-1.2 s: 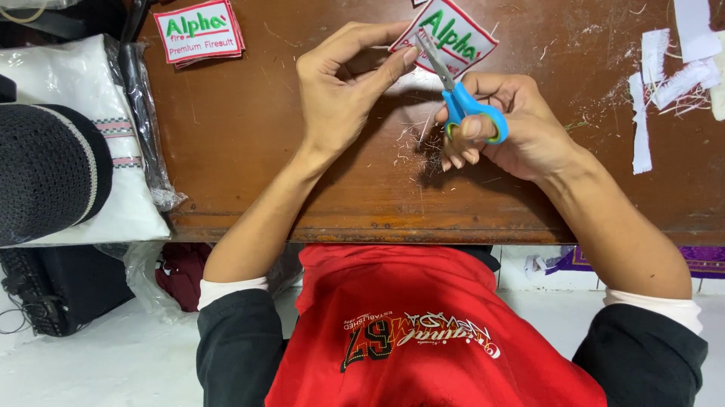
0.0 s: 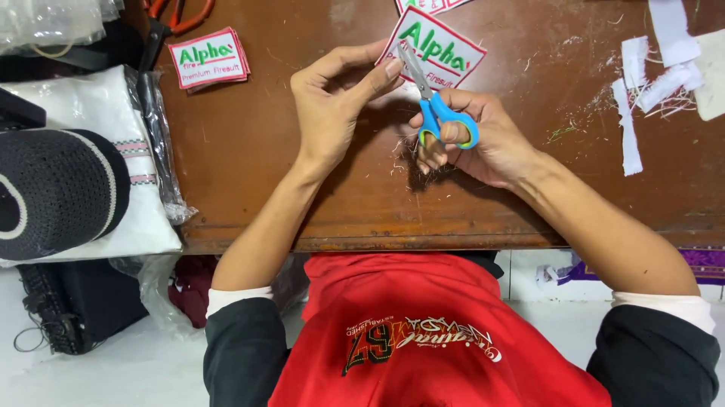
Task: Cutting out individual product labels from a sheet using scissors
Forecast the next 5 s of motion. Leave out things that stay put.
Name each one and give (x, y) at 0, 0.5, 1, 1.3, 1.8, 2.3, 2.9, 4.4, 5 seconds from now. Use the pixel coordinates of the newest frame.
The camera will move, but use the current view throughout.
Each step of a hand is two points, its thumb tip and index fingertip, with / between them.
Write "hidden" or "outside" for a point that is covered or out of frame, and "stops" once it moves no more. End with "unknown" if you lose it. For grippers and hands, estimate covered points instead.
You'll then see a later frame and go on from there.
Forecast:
left hand: (395, 68)/(389, 47) (394, 70)/(380, 34) (394, 67)/(387, 46) (393, 70)/(387, 47) (392, 67)/(385, 46) (393, 67)/(386, 47) (393, 71)/(388, 47) (393, 70)/(390, 51) (382, 61)/(380, 43)
right hand: (442, 135)/(416, 122) (439, 141)/(416, 126) (431, 142)/(425, 131) (436, 140)/(426, 130) (437, 140)/(416, 128) (429, 143)/(433, 130) (429, 149)/(426, 131) (425, 145)/(412, 124) (426, 156)/(430, 134)

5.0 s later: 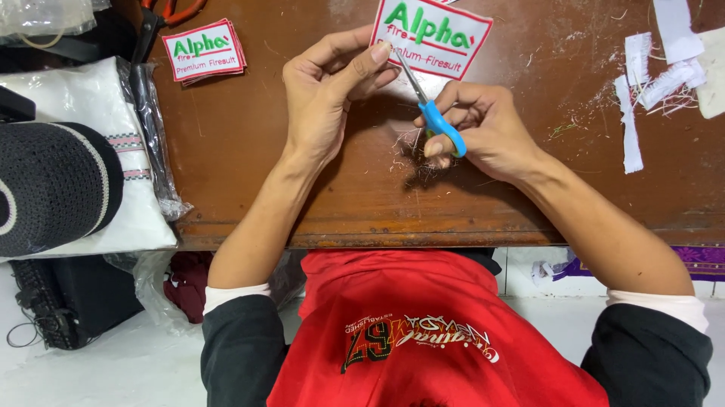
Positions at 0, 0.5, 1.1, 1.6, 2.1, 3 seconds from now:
blue-handled scissors: (432, 111) (508, 57) (489, 66) (483, 71) (477, 71) (444, 108)
white Alpha label with red border: (431, 37) (421, 102) (427, 99) (427, 98) (413, 101) (392, 78)
left hand: (384, 53)/(381, 35) (404, 86)/(417, 66) (437, 97)/(425, 79) (426, 89)/(423, 78) (419, 88)/(417, 82) (389, 68)/(390, 65)
right hand: (427, 152)/(431, 130) (464, 75)/(510, 47) (447, 91)/(490, 68) (443, 89)/(487, 70) (437, 97)/(476, 65) (442, 143)/(449, 128)

